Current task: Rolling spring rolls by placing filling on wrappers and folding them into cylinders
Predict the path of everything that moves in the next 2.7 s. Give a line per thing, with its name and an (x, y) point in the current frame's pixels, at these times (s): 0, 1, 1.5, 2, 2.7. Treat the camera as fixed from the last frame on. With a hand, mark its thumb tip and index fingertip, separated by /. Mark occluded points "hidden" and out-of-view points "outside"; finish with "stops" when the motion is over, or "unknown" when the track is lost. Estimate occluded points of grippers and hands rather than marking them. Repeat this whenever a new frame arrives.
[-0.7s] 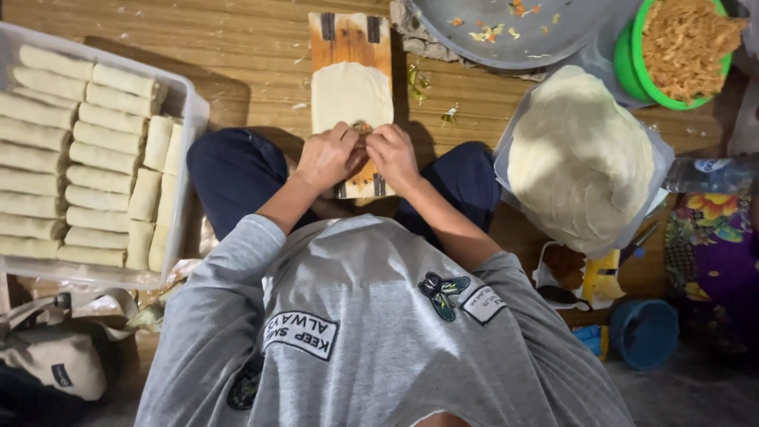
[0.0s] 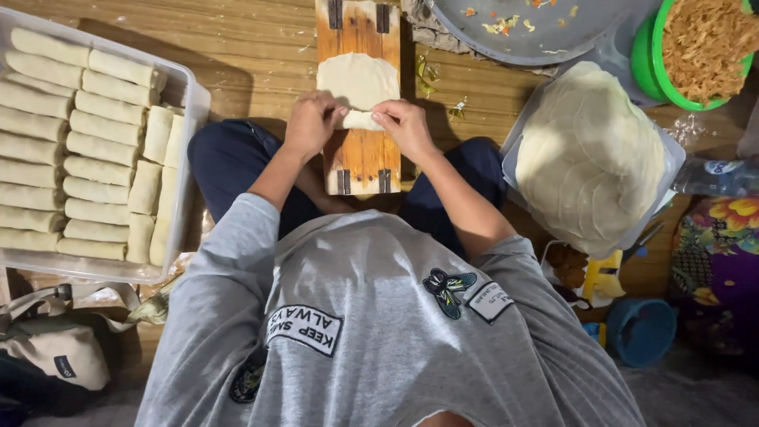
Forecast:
spring roll wrapper with filling: (358, 91) (355, 90) (352, 89) (352, 90) (339, 88)
left hand: (344, 111)/(339, 114) (375, 156)/(367, 111) (378, 153)/(373, 115) (376, 151)/(376, 119) (356, 144)/(366, 104)
right hand: (375, 118)/(374, 112) (379, 110)/(373, 97) (379, 104)/(378, 96) (378, 167)/(383, 154) (358, 169)/(383, 151)

